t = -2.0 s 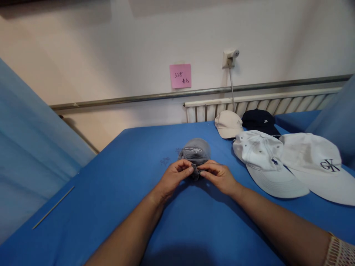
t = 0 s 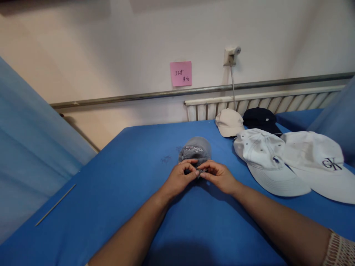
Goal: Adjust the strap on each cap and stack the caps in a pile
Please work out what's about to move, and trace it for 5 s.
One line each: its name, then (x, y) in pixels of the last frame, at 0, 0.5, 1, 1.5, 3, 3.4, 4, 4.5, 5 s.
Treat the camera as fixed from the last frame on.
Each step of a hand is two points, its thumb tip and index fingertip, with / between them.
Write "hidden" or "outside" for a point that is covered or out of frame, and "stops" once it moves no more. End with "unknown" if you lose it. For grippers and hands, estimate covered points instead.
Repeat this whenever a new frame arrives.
gray baseball cap: (196, 154) (196, 154) (196, 154) (196, 154) (196, 154) (196, 154) (197, 158) (197, 162) (196, 167)
left hand: (200, 173)/(197, 176) (200, 171)/(197, 176) (200, 176)/(199, 168) (202, 177)/(201, 173) (203, 179)/(203, 172) (204, 179)/(200, 176) (196, 176)/(193, 183) (188, 165)/(188, 159) (184, 162)/(182, 159)
right hand: (200, 175)/(198, 171) (201, 174)/(199, 171) (202, 171)/(202, 170) (203, 172)/(203, 174) (204, 171)/(196, 169) (204, 171)/(201, 168) (203, 174)/(208, 176) (205, 171)/(205, 173) (206, 173)/(209, 174)

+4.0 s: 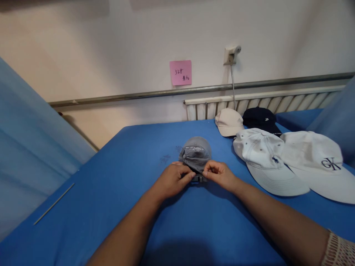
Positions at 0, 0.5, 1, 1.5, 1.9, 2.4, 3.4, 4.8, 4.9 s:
gray baseball cap: (196, 157) (197, 162) (196, 166) (197, 178) (200, 176) (194, 176) (195, 178) (186, 176) (187, 176)
left hand: (195, 175)/(193, 182) (187, 164)/(187, 159) (183, 161)/(181, 159) (196, 169)/(197, 168) (198, 173)/(196, 167) (178, 163)/(179, 162) (193, 173)/(198, 169) (176, 162)/(178, 160) (175, 162)/(178, 159)
right hand: (203, 173)/(207, 176) (205, 171)/(204, 172) (205, 172)/(208, 174) (201, 174)/(202, 177) (203, 168)/(205, 170) (205, 170)/(207, 170) (204, 179)/(198, 178) (200, 172)/(199, 171) (202, 172)/(201, 170)

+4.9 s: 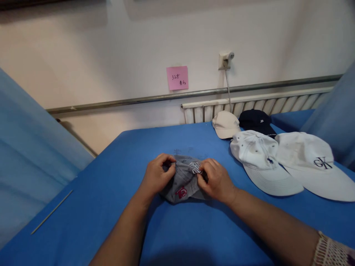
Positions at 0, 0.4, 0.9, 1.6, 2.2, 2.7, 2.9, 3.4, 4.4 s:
gray baseball cap: (186, 180) (190, 186) (193, 186) (197, 184) (198, 185) (200, 185) (195, 183) stops
left hand: (174, 166)/(176, 163) (176, 166)/(177, 162) (180, 165)/(180, 162) (171, 159)/(173, 154) (176, 168)/(180, 164) unknown
right hand: (200, 175)/(199, 173) (199, 170)/(197, 162) (191, 167)/(190, 165) (205, 161)/(208, 164) (205, 162)/(209, 166) (204, 162)/(208, 166) (204, 162)/(208, 167) (203, 162)/(207, 167) (212, 163)/(212, 165)

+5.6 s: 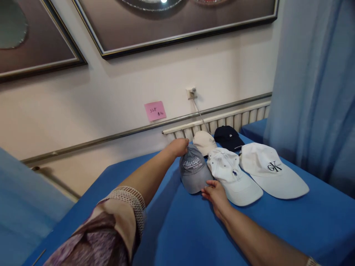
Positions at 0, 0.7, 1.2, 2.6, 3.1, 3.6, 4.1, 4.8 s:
gray baseball cap: (194, 170) (194, 170) (193, 173) (193, 173) (193, 173) (193, 175) (173, 178) (180, 179)
left hand: (186, 149)/(187, 147) (187, 150)/(188, 148) (179, 203)/(182, 202) (151, 168)/(132, 155) (155, 169)/(140, 155) (173, 196)/(174, 187) (153, 182)/(163, 184) (159, 186)/(165, 188)
right hand: (203, 186)/(208, 181) (206, 187)/(209, 181) (207, 200)/(204, 195) (196, 154)/(200, 133) (196, 156)/(199, 136) (187, 155)/(192, 146) (177, 166)/(172, 166) (166, 203)/(162, 197)

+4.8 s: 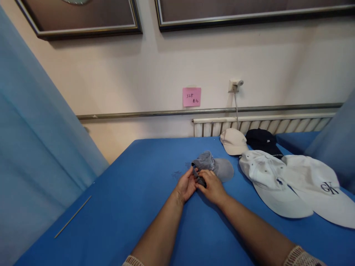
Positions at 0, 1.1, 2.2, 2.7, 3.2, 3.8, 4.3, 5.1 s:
left hand: (193, 167)/(199, 171) (205, 176)/(204, 171) (204, 176)/(204, 173) (203, 176)/(203, 175) (203, 176)/(204, 172) (203, 176)/(203, 172) (203, 175)/(201, 171) (206, 177)/(203, 174)
right hand: (199, 185)/(196, 178) (206, 175)/(206, 172) (208, 173)/(206, 173) (205, 176)/(204, 172) unknown

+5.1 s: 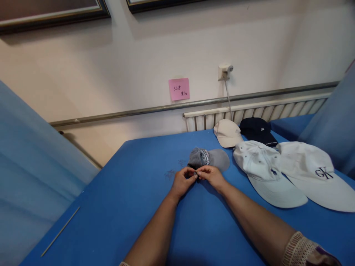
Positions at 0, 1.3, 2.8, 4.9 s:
gray baseball cap: (207, 159) (207, 160) (206, 160) (197, 159)
left hand: (198, 176)/(196, 173) (194, 175)/(195, 172) (191, 174)/(194, 172) unknown
right hand: (197, 173)/(197, 172) (197, 178)/(196, 173) (198, 180)/(194, 173) (210, 164)/(210, 157)

